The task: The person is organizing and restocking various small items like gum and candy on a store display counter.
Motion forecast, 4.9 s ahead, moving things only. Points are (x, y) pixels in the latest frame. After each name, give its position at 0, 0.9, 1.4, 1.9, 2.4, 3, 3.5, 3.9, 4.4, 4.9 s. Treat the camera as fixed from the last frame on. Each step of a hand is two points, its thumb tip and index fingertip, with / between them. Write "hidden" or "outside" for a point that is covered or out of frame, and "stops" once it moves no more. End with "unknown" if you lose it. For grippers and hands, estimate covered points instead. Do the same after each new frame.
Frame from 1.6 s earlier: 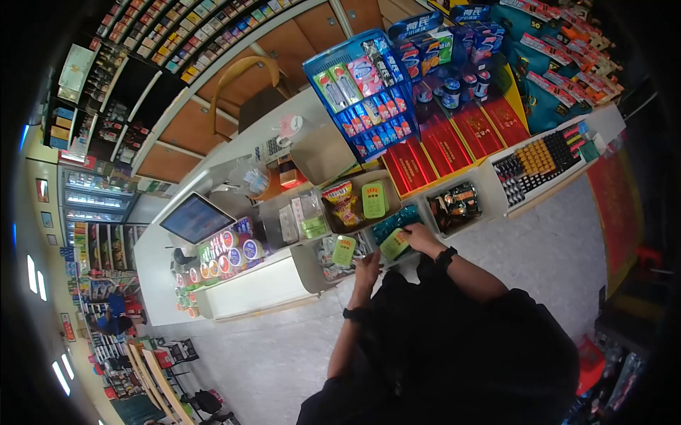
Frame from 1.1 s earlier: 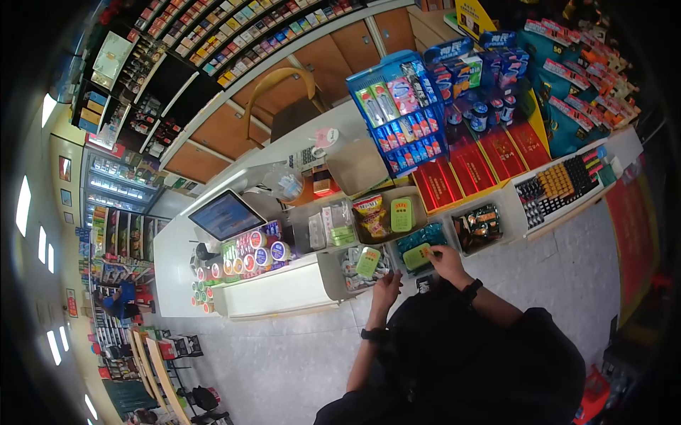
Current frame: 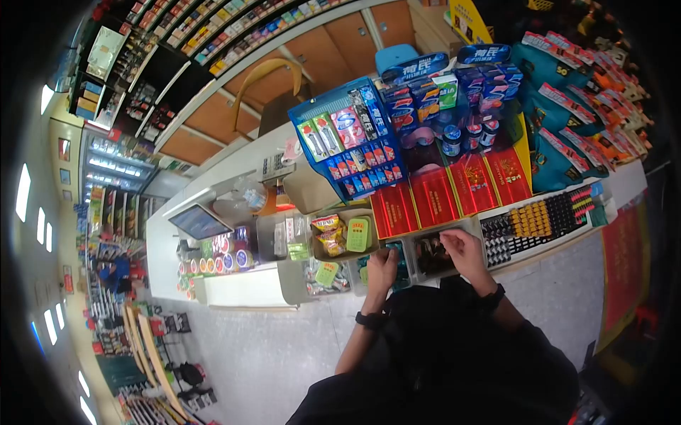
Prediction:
blue candy stick: (396, 172) hidden hidden hidden (392, 174) (411, 201) (383, 194) (395, 198) (409, 202) (422, 207)
blue candy stick: (388, 175) (388, 175) (388, 175) (388, 175) (388, 175) (388, 175) (388, 175) (381, 178) (379, 177) (438, 198)
left hand: (393, 248)/(393, 258) (359, 252)/(368, 266) (357, 255)/(365, 270) (365, 257)/(372, 271) (367, 255)/(374, 268) (376, 253)/(382, 263) (373, 252)/(379, 259) (370, 239)/(378, 246) (379, 233)/(386, 242) (381, 201)/(380, 207)
right hand: (442, 240)/(442, 236) (369, 193)/(375, 171) (373, 188)/(376, 167) (389, 186)/(381, 167) (392, 190)/(381, 181) (412, 188)/(413, 183) (382, 197)/(385, 185) (367, 184)/(377, 174) (369, 183)/(377, 173) (433, 204)/(438, 200)

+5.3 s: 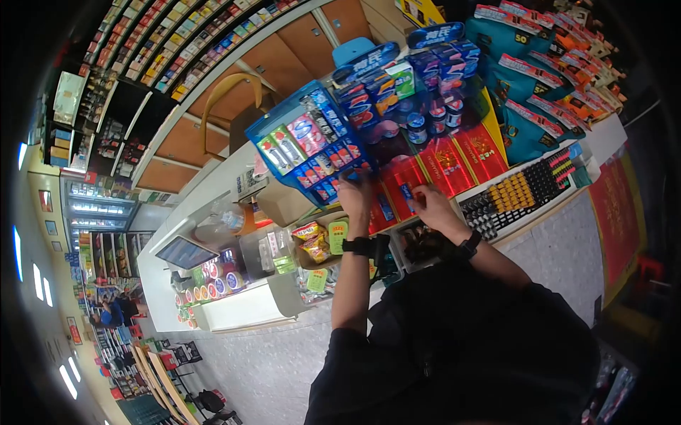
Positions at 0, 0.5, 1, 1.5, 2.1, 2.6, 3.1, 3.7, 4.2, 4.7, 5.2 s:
blue candy stick: (356, 175) (354, 189) (390, 198) stops
blue candy stick: (344, 182) (344, 182) (344, 182) (345, 176) (377, 209) (375, 207) (381, 204) (385, 199) stops
blue candy stick: (336, 186) (336, 186) (336, 186) (336, 186) (336, 186) (336, 186) (336, 186) hidden hidden (331, 183) (350, 190)
left hand: (361, 168)/(349, 172) (367, 200)/(357, 203) (389, 205)/(381, 209) (359, 161)/(353, 162) (377, 229)/(368, 227) (380, 207)/(370, 208) (392, 202)/(376, 213) (349, 175)/(337, 170) (341, 179)/(328, 182) (341, 178)/(336, 176) (359, 197)/(352, 199)
right hand: (406, 202)/(412, 192) (405, 201)/(410, 194) (424, 169)/(431, 175) (423, 165)/(428, 171) (422, 165)/(428, 172) (420, 166)/(427, 174) (417, 166)/(427, 175) (421, 165)/(428, 173) (423, 165)/(430, 174) (423, 165)/(429, 174) (417, 166)/(424, 174)

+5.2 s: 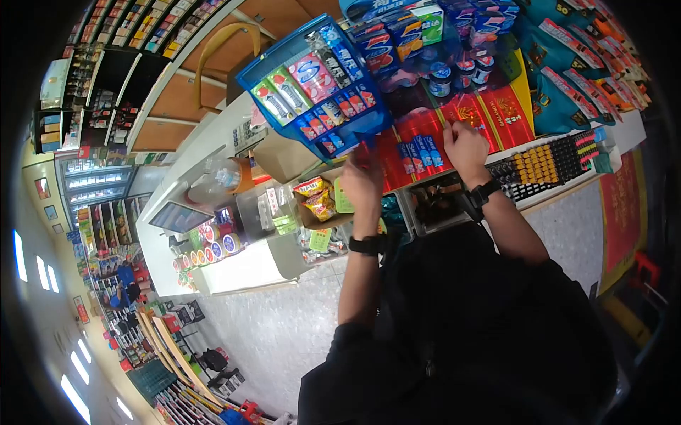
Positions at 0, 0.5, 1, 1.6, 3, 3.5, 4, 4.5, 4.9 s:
blue candy stick: (368, 145) hidden hidden hidden hidden hidden hidden (377, 160) (389, 157)
blue candy stick: (337, 141) (337, 141) (347, 134) (387, 168) hidden hidden hidden (429, 152) (433, 151)
blue candy stick: (329, 147) (329, 147) (329, 147) hidden (345, 154) (332, 144) (356, 147) (438, 152) (441, 147)
left hand: (379, 153)/(370, 154) (392, 172)/(393, 172) (378, 180)/(375, 181) (350, 140)/(324, 144) (354, 147)/(322, 146) (358, 162)/(328, 152) (348, 166)/(349, 163) (382, 170)/(377, 170) (394, 164)/(385, 163)
right hand: (447, 125)/(453, 136) (336, 144)/(343, 128) (338, 137)/(352, 131) (398, 168)/(402, 161) (357, 150)/(359, 143) (323, 145)/(334, 137) (356, 161)/(368, 161) (437, 154)/(447, 139) (442, 160)/(453, 146)

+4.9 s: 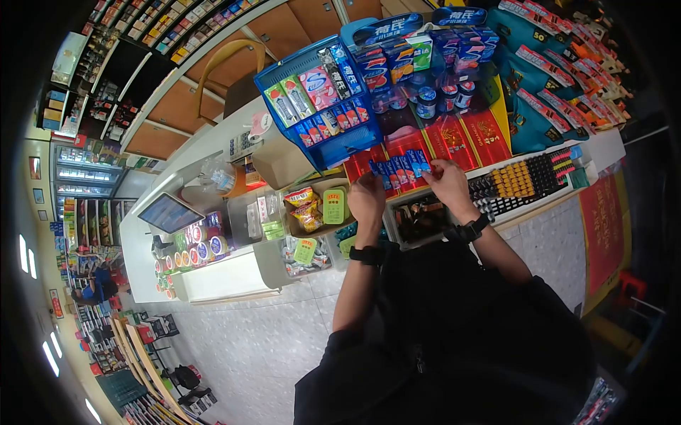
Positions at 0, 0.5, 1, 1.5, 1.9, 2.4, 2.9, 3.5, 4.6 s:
blue candy stick: (401, 171) (401, 171) (421, 162) (416, 156) (421, 150) (421, 150) (421, 150) (421, 150) (426, 153)
blue candy stick: (409, 168) (409, 168) (428, 159) (423, 154) (428, 148) stops
blue candy stick: (393, 174) (393, 174) (413, 165) (407, 159) (412, 152) (412, 152) (412, 152) (412, 152) (418, 156)
blue candy stick: (385, 176) (385, 176) (405, 166) (399, 163) (403, 157) (403, 157) (403, 157) (403, 157) (411, 161)
blue candy stick: (376, 171) (374, 173) (395, 164) (390, 162) (394, 161) (394, 161) (394, 161) (394, 161) (404, 161)
blue candy stick: (416, 165) (414, 163) (434, 154) (430, 150) (434, 144) (434, 144) (434, 144) (434, 144) (439, 147)
blue candy stick: (424, 161) (422, 161) (442, 153) (438, 151) (441, 146) stops
silver candy stick: (331, 122) (331, 122) (331, 122) (331, 122) (331, 122) (331, 122) (331, 122) (376, 165) (395, 165)
left hand: (380, 178)/(372, 177) (378, 180)/(370, 182) (407, 180)/(395, 176) (412, 176)/(392, 170) (373, 158)/(361, 159) (346, 123)/(325, 126) (343, 120)/(327, 130) (390, 180)/(378, 184) (404, 174)/(393, 168)
right hand: (424, 174)/(434, 163) (423, 171)/(433, 164) (437, 172)/(447, 152) (438, 168)/(445, 148) (450, 133)/(455, 146) (401, 145)/(411, 156) (399, 153)/(410, 163) (407, 163)/(416, 172) (448, 153)/(453, 148)

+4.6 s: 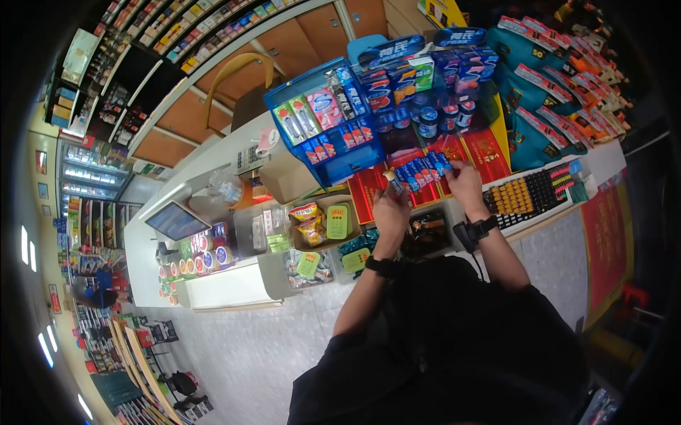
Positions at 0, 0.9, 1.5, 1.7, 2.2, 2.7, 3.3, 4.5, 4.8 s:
blue candy stick: (425, 171) (449, 159) stops
blue candy stick: (431, 169) (456, 158) stops
blue candy stick: (417, 174) (442, 160) stops
blue candy stick: (411, 178) (434, 162) stops
blue candy stick: (403, 178) (426, 163) stops
blue candy stick: (437, 165) (463, 155) stops
blue candy stick: (444, 163) (470, 156) stops
silver candy stick: (395, 183) (418, 169) stops
blue and red candy stick: (347, 137) (347, 137) (343, 141) (341, 150) (409, 177) (414, 182) stops
blue and red candy stick: (356, 134) (356, 134) (356, 134) (356, 134) (356, 134) (354, 136) (374, 173) (410, 186) (410, 186)
blue and red candy stick: (366, 130) (366, 130) (366, 130) (366, 130) (366, 130) (366, 130) (366, 130) (358, 132) (358, 150)
left hand: (403, 192)/(393, 185) (388, 167)/(377, 162) (355, 141)/(340, 147) (359, 148)/(346, 157) (416, 183)/(404, 196) (360, 135)/(347, 137) (383, 182)/(375, 186) (364, 128)/(348, 129) (365, 156)/(359, 158)
right hand: (446, 171)/(451, 165) (462, 161)/(468, 157) (418, 175)/(420, 172) (421, 176)/(423, 172) (422, 183)/(423, 180) (426, 186)/(427, 182) stops

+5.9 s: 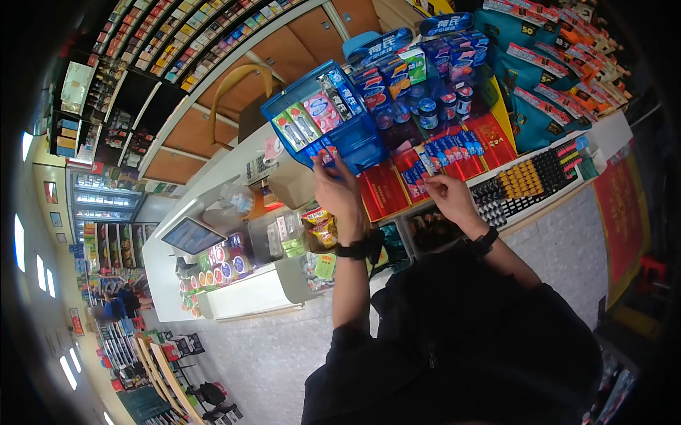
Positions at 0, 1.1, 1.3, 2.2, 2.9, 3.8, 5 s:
blue and red candy stick: (326, 155) (338, 147) (345, 141) (400, 180) (402, 187) stops
blue and red candy stick: (317, 158) (317, 158) (317, 158) (317, 158) (325, 155) (332, 153) (395, 191)
left hand: (338, 156)/(324, 158) (354, 137)/(346, 147) (361, 150)/(360, 158) (403, 185)/(396, 186) (345, 154)/(323, 155) (340, 149)/(334, 160) (344, 169)/(335, 172)
right hand: (427, 187)/(428, 183) (436, 189)/(435, 185) (433, 190)/(434, 186) (424, 190)/(424, 186) (420, 187)/(421, 183) (418, 192)/(420, 187) (417, 200)/(417, 195)

